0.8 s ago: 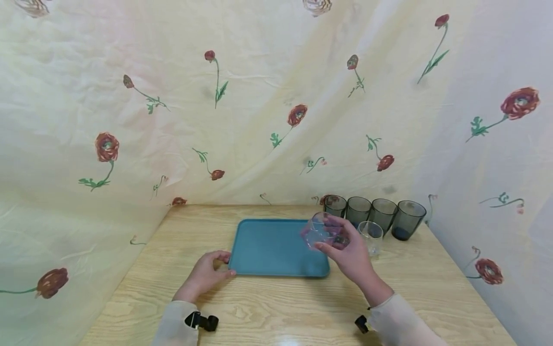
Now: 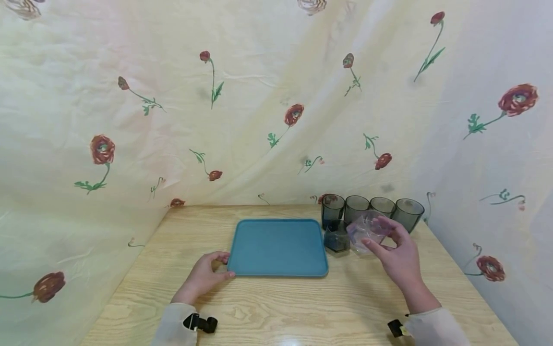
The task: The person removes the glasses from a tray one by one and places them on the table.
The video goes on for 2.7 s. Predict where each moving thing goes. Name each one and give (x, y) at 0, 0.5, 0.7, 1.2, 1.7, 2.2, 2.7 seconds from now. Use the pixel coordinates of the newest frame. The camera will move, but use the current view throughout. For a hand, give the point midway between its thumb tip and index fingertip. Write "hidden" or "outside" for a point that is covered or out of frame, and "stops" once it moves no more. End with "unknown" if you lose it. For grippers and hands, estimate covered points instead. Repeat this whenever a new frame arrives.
faceted translucent purple glass: (367, 233) (393, 229) (401, 230) (405, 232) (398, 241) stops
right hand: (379, 229) (405, 226) (416, 225) (417, 233) (411, 238) stops

